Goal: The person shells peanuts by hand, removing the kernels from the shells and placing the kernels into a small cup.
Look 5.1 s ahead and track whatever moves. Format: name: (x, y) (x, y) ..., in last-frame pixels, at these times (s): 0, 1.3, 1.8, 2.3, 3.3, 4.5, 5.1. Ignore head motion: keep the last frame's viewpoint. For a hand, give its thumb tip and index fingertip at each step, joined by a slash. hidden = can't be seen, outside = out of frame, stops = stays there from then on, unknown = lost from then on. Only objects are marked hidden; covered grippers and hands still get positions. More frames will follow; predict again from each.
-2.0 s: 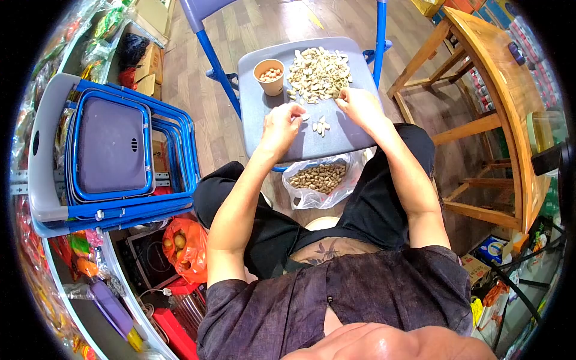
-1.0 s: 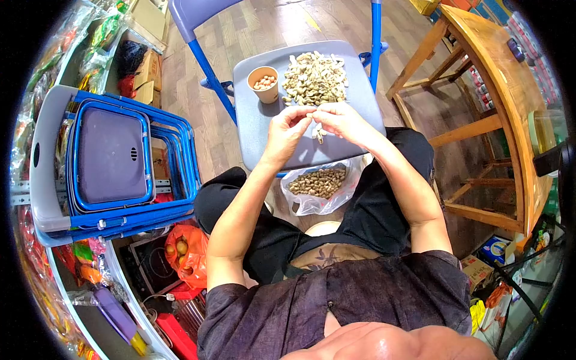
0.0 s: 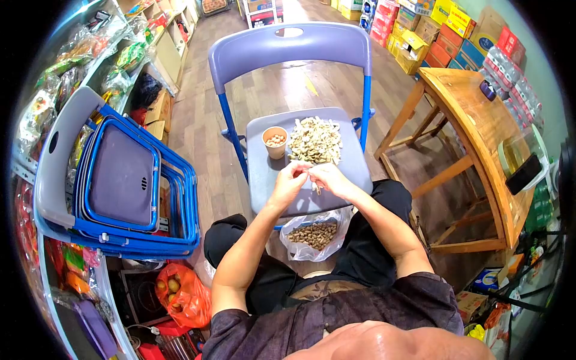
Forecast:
peanut in its shell: hidden hidden hidden hidden (319, 179) (318, 165) (311, 165)
left hand: (307, 175)/(309, 166) (309, 174)/(308, 173) (306, 169)/(310, 168) (310, 172)/(310, 170) (294, 170)/(298, 167) (312, 167)/(316, 159) (308, 171)/(307, 165)
right hand: (311, 169)/(314, 182) (312, 169)/(312, 180) (313, 167)/(313, 180) (310, 165)/(311, 178) (323, 177)/(326, 175) (326, 161)/(323, 171) (314, 166)/(314, 176)

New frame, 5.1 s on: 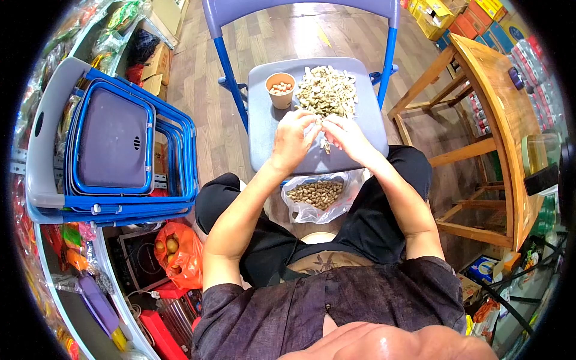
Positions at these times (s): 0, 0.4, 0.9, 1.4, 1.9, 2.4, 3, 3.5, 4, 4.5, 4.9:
peanut in its shell: (321, 121) (321, 128) (320, 128) (322, 132) (322, 138) (322, 139) (321, 127) (322, 132) (323, 135) (323, 134) (322, 130)
left hand: (318, 127)/(317, 120) (320, 138)/(321, 128) (321, 137)/(320, 127) (322, 134)/(320, 130) (323, 142)/(320, 138) (323, 143)/(320, 140) (315, 124)/(321, 126) (319, 129)/(322, 130) stops
right hand: (326, 122)/(324, 134) (322, 132)/(320, 140) (324, 128)/(321, 137) (326, 126)/(332, 142) (323, 132)/(329, 146) (324, 136)/(327, 148) (330, 120)/(327, 132) (323, 121)/(323, 138) (323, 129)/(323, 143) (325, 126)/(326, 141) (323, 124)/(320, 143)

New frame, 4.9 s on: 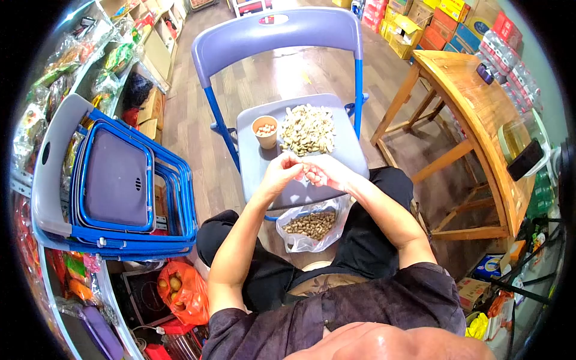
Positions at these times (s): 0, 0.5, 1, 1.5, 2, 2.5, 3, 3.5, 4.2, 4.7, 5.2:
left hand: (302, 166)/(302, 165) (281, 153)/(279, 153) (268, 132)/(265, 126) (280, 159)/(280, 154) (296, 164)/(299, 158) (298, 163)/(300, 159) (301, 170)/(295, 169) (285, 173)/(282, 169) (310, 161)/(314, 153) (303, 160)/(307, 157) (306, 172)/(315, 164)
right hand: (303, 158)/(302, 175) (309, 154)/(311, 166) (317, 167)/(316, 160) (310, 173)/(311, 172) (307, 156)/(303, 164) (303, 159)/(302, 169) (302, 166)/(303, 179) (333, 162)/(336, 160) (339, 168)/(342, 163) (343, 167)/(345, 162) (334, 162)/(333, 163)

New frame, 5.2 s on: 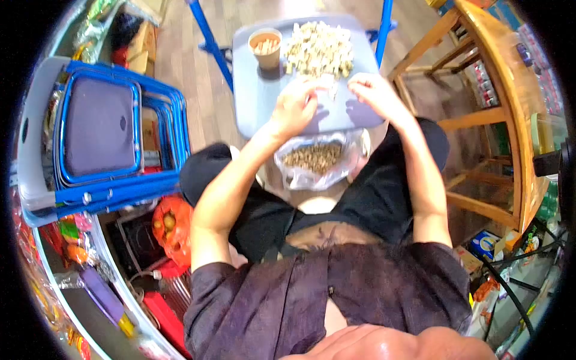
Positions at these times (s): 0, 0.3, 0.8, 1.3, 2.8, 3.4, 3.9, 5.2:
handful of unshelled peanuts: hidden hidden hidden hidden (306, 161) (343, 132) (348, 93) (334, 97)
left hand: (315, 97)/(327, 87) (315, 123)/(315, 124) (294, 179)/(296, 174) (283, 190)/(280, 190) (295, 150)/(292, 147) (337, 77)/(342, 84) (332, 47)/(344, 53) (303, 73)/(316, 66)
right hand: (351, 89)/(349, 90) (341, 157)/(339, 160) (331, 166)/(331, 166) (312, 168)/(312, 166) (304, 168)/(304, 165) (347, 145)/(340, 145) (347, 99)/(340, 95) (364, 55)/(362, 58)

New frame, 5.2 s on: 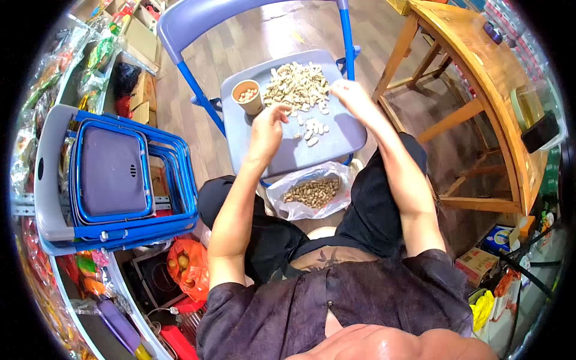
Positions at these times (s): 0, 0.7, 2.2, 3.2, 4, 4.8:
peanut in its shell: hidden hidden (278, 91) (273, 99) stops
left hand: (278, 117)/(288, 109) (303, 122)/(297, 117) (275, 89)/(278, 88) (276, 104)/(270, 91) (275, 101)/(264, 86) (273, 103)/(261, 88)
right hand: (330, 88)/(330, 91) (309, 100)/(308, 100) (282, 86)/(280, 91) (273, 101)/(286, 106) (280, 88)/(280, 106) (276, 98)/(277, 110)

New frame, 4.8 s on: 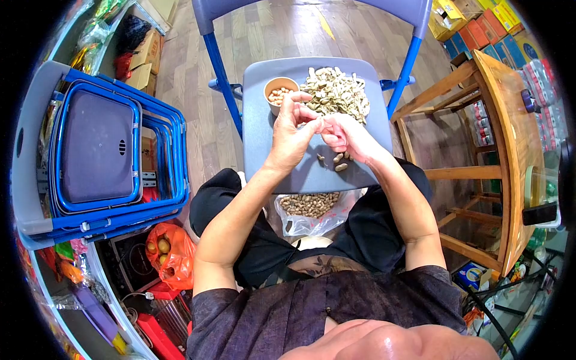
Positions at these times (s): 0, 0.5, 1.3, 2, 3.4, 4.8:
peanut in its shell: (321, 121) (323, 124) (320, 126) (328, 122) (339, 120) hidden
left hand: (320, 122)/(311, 100) (321, 126)/(315, 101) (317, 120)/(309, 97) (323, 126)/(318, 111) (337, 124)/(340, 108) (294, 89)/(301, 78)
right hand: (327, 118)/(323, 133) (327, 124)/(326, 138) (326, 121)/(319, 137) (340, 114)/(327, 131) (344, 114)/(343, 132) (355, 133)/(355, 133)

